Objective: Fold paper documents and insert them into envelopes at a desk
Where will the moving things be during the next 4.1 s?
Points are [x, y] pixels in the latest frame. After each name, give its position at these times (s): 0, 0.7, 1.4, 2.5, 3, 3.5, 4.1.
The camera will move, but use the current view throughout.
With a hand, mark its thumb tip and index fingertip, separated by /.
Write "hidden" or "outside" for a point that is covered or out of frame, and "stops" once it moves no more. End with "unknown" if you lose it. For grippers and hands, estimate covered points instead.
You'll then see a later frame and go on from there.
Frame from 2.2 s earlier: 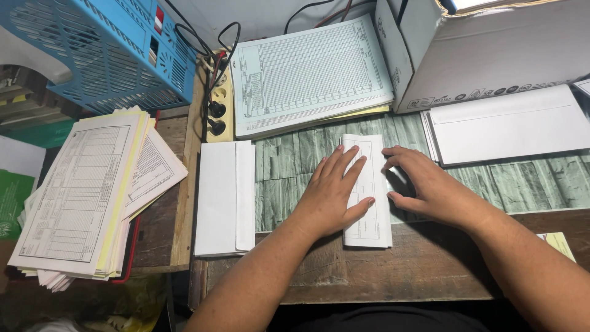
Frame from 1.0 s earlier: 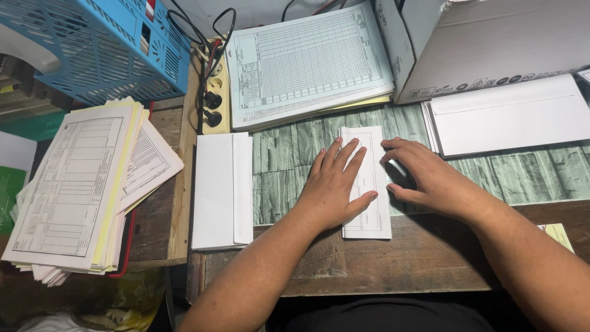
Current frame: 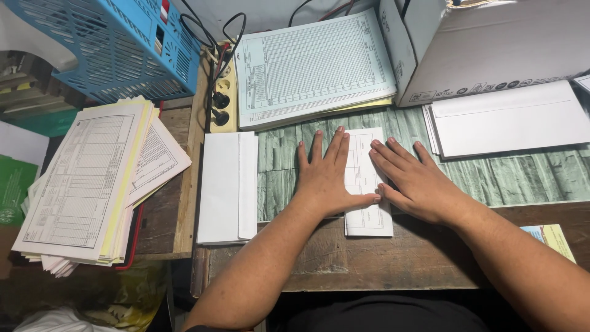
folded printed form: [367, 183] [370, 188] [370, 193] [364, 184] [366, 183] [394, 220] [394, 220]
white envelope with patterned flap lining: [510, 119] [510, 119] [510, 119] [510, 119] [514, 123] [377, 165] [380, 156]
left hand: [379, 200]/[346, 138] outside/[355, 255] [388, 213]/[375, 150] [395, 239]/[378, 151] [390, 197]/[385, 154] [390, 201]/[370, 189] [368, 182]/[379, 172]
right hand: [377, 187]/[369, 155] [385, 187]/[370, 152] [378, 190]/[370, 155] [509, 140]/[502, 128] [524, 133]/[515, 130] [393, 154]/[385, 130] [413, 150]/[399, 135]

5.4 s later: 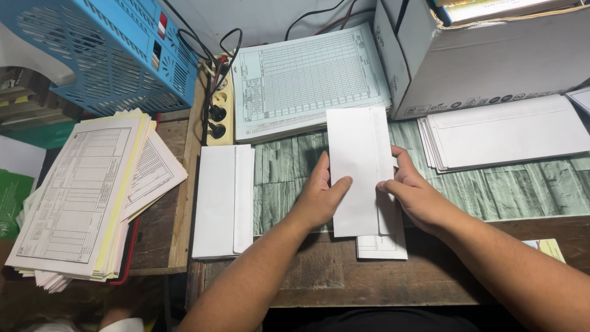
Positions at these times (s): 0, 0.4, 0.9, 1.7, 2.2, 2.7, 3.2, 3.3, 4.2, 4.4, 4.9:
white envelope with patterned flap lining: [360, 172] [362, 175] [358, 169] [365, 175] [363, 176] [364, 178] [367, 181] [364, 180] [354, 161] [357, 161] [363, 162]
left hand: [350, 182]/[352, 161] [350, 183]/[349, 161] [354, 169]/[332, 152] [367, 205]/[324, 132] [335, 193]/[318, 128] [335, 193]/[325, 129] [345, 207]/[330, 135] [342, 204]/[323, 134] [358, 188]/[304, 129] [363, 191]/[308, 130] [367, 192]/[310, 130]
right hand: [383, 188]/[376, 153] [377, 189]/[378, 155] [376, 183]/[373, 162] [367, 185]/[365, 182] [378, 182]/[373, 167] [384, 188]/[384, 163] [378, 207]/[377, 166] [376, 200]/[379, 160] [380, 196]/[362, 177] [379, 195]/[360, 176] [368, 205]/[347, 189]

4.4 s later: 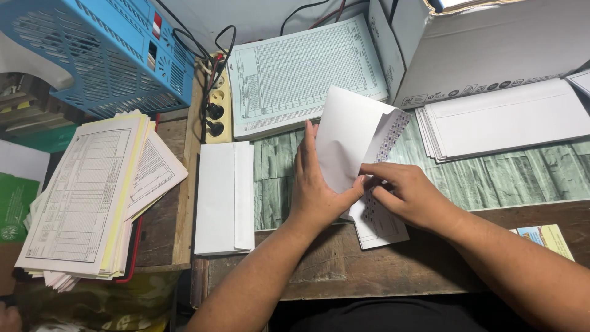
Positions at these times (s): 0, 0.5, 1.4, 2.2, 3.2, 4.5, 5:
white envelope with patterned flap lining: [355, 152] [361, 154] [370, 165] [371, 158] [360, 160] [342, 149] [349, 147]
left hand: [362, 182]/[305, 122] [366, 183]/[306, 122] [315, 158]/[318, 124] [380, 208]/[334, 130] [352, 189]/[317, 125] [303, 162]/[314, 116] [308, 161]/[315, 119]
right hand: [378, 186]/[359, 167] [368, 196]/[347, 181] [372, 205]/[358, 191] [384, 199]/[353, 188] [391, 185]/[354, 151] [385, 187]/[378, 165] [377, 184]/[393, 138]

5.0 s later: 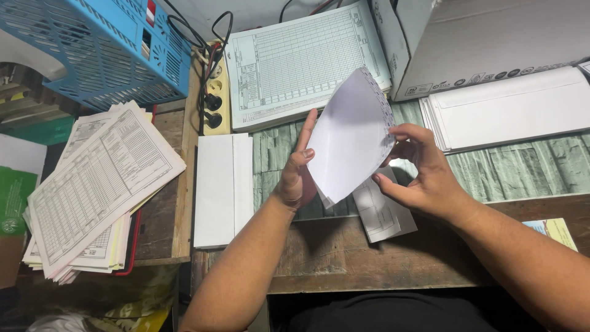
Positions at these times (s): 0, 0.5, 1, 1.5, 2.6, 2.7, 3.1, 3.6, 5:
folded printed form: [380, 198] [373, 182] [390, 196] [391, 192] [406, 128] [400, 128] [391, 135] [394, 134] [392, 145]
white envelope with patterned flap lining: [350, 138] [323, 142] [332, 145] [313, 129] [327, 137] [328, 136] [335, 140] [331, 135] [332, 134]
left hand: [308, 153]/[315, 109] [326, 160]/[310, 111] [335, 160]/[303, 111] [327, 146]/[270, 109] [349, 161]/[282, 110] [346, 161]/[283, 109] [343, 160]/[284, 109] [350, 162]/[284, 109] [360, 173]/[289, 114]
right hand: [379, 177]/[396, 129] [379, 194]/[355, 187] [385, 218]/[369, 188] [414, 173]/[391, 156] [406, 147]/[403, 126] [402, 149]/[403, 123] [393, 159]/[422, 98] [390, 159]/[399, 109] [391, 159]/[390, 129]

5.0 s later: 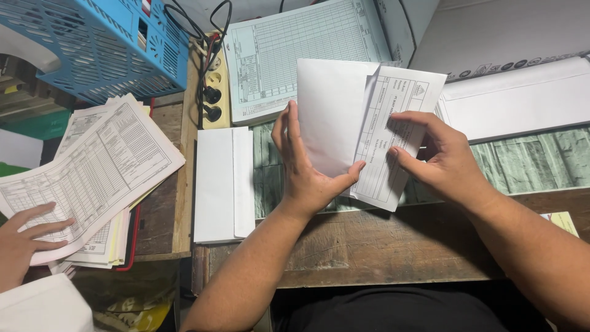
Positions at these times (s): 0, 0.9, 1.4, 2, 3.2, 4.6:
folded printed form: [396, 137] [400, 140] [404, 144] [406, 149] [378, 133] [384, 140]
white envelope with patterned flap lining: [335, 126] [340, 127] [346, 130] [347, 131] [337, 131] [359, 139]
left hand: [363, 167]/[290, 106] [366, 171]/[297, 108] [368, 174]/[303, 109] [367, 175]/[300, 107] [359, 161]/[286, 102] [379, 177]/[304, 110]
right hand: [395, 153]/[394, 121] [396, 159]/[392, 115] [401, 167]/[396, 116] [430, 177]/[400, 112] [395, 154]/[395, 129] [386, 167]/[384, 141]

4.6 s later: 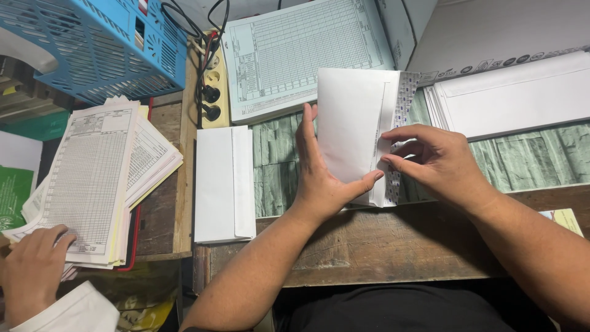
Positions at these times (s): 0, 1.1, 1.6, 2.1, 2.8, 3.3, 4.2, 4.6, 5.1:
white envelope with patterned flap lining: [360, 136] [368, 142] [358, 149] [340, 158] [365, 163] [367, 152] [261, 176] [228, 189] [215, 188]
left hand: [380, 174]/[304, 107] [383, 179]/[306, 109] [347, 171]/[306, 101] [352, 178]/[313, 106] [353, 177]/[350, 112] [362, 153]/[311, 110] [292, 197]/[263, 139] [259, 195]/[225, 157] [317, 104]/[322, 79]
right hand: [387, 164]/[385, 138] [384, 164]/[386, 141] [405, 176]/[408, 122] [375, 202]/[359, 147] [385, 186]/[358, 135] [372, 151]/[374, 130] [377, 163]/[369, 157] [372, 169]/[362, 165] [367, 190]/[359, 185]

